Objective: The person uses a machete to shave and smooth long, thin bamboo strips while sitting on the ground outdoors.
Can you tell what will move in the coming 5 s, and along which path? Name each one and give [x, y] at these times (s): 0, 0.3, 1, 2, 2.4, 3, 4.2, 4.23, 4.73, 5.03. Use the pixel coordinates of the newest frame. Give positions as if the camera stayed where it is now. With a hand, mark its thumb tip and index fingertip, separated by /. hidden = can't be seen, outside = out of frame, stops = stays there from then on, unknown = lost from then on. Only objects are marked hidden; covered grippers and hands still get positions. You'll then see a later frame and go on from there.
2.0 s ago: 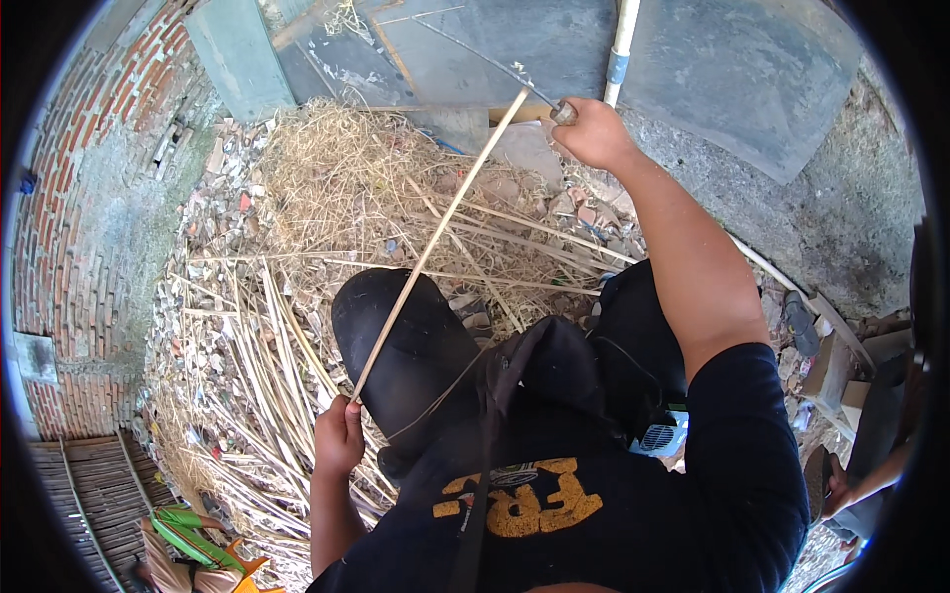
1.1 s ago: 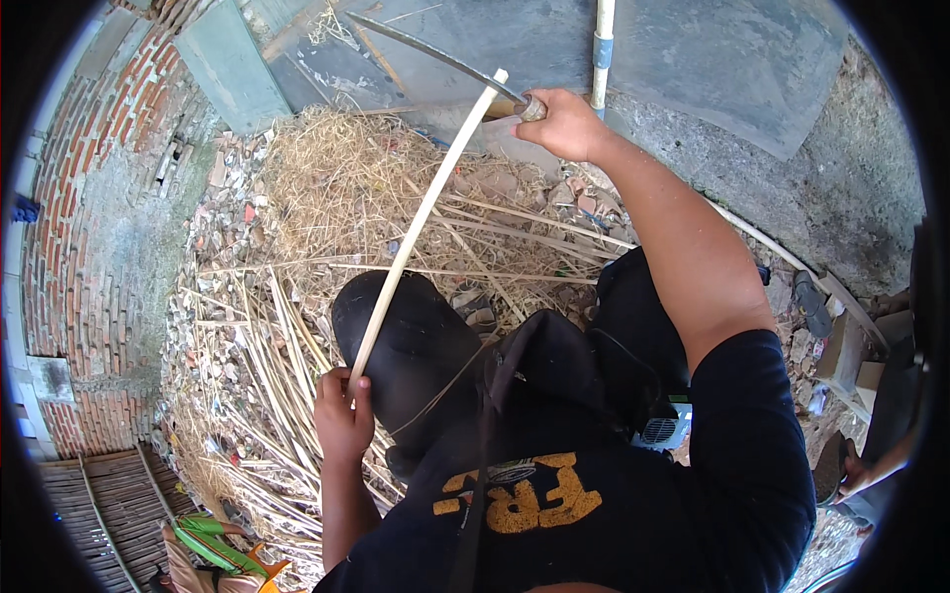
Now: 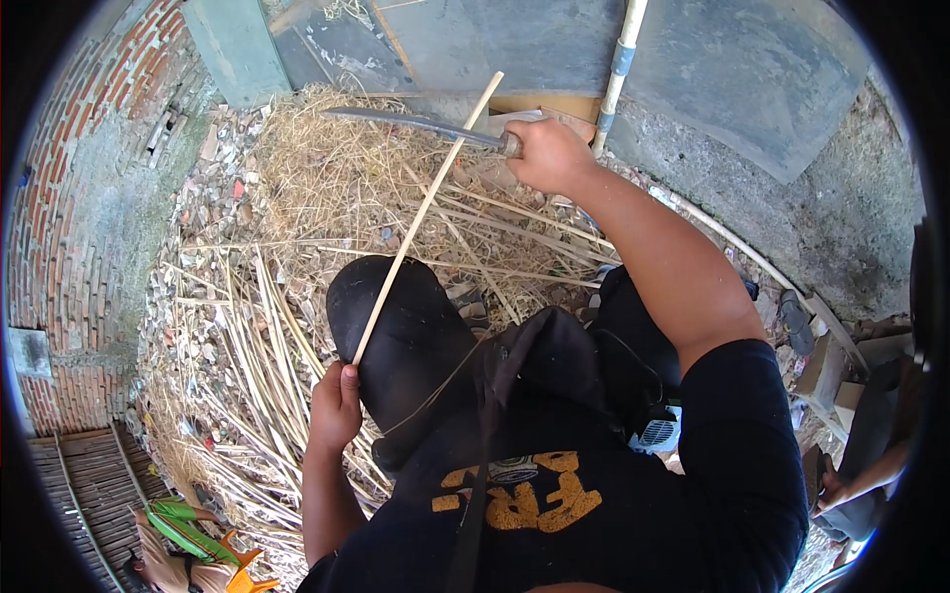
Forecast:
long thin bamboo strip: [423, 209] [421, 214] [423, 218] [417, 215] [423, 217] [401, 209] [410, 205] stops
machete with wooden handle: [426, 125] [410, 155] [395, 200] [392, 216] [394, 217] [406, 170] [418, 134] [433, 132] [419, 143] [408, 172]
right hand: [513, 163]/[504, 150] [504, 181]/[499, 168] [502, 186]/[487, 171] [501, 196]/[490, 182] [502, 194]/[492, 175] [500, 186]/[491, 172] [506, 182]/[497, 176] [516, 169]/[508, 162] [511, 172]/[501, 158] [503, 184]/[493, 170]

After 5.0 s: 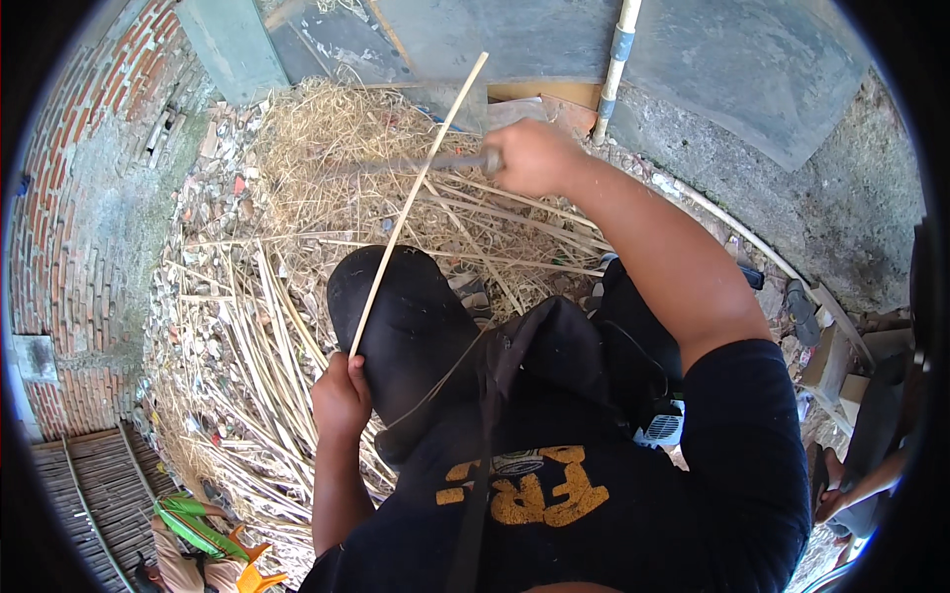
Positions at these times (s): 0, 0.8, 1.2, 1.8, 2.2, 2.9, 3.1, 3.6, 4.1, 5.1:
machete with wooden handle: [405, 163] [381, 207] [394, 165] [399, 189] [397, 172] [466, 64] [472, 32] [467, 38] [442, 79] [396, 160]
right hand: [502, 173]/[492, 159] [494, 185]/[477, 174] [500, 172]/[490, 163] [506, 158]/[501, 154] [505, 155]/[495, 151] [542, 117]/[535, 104] [546, 98]/[546, 86] [545, 98]/[543, 81] [543, 118]/[535, 99] [511, 164]/[496, 149]

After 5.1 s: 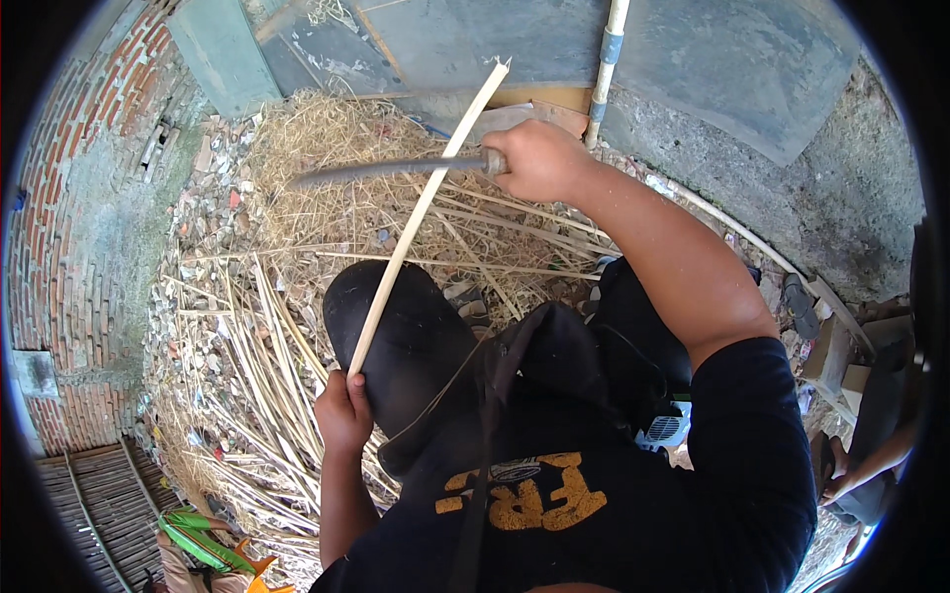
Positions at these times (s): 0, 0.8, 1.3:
machete with wooden handle: [398, 166] [437, 101] [430, 109]
right hand: [513, 170]/[499, 154] [536, 140]/[528, 124] [538, 140]/[517, 111]

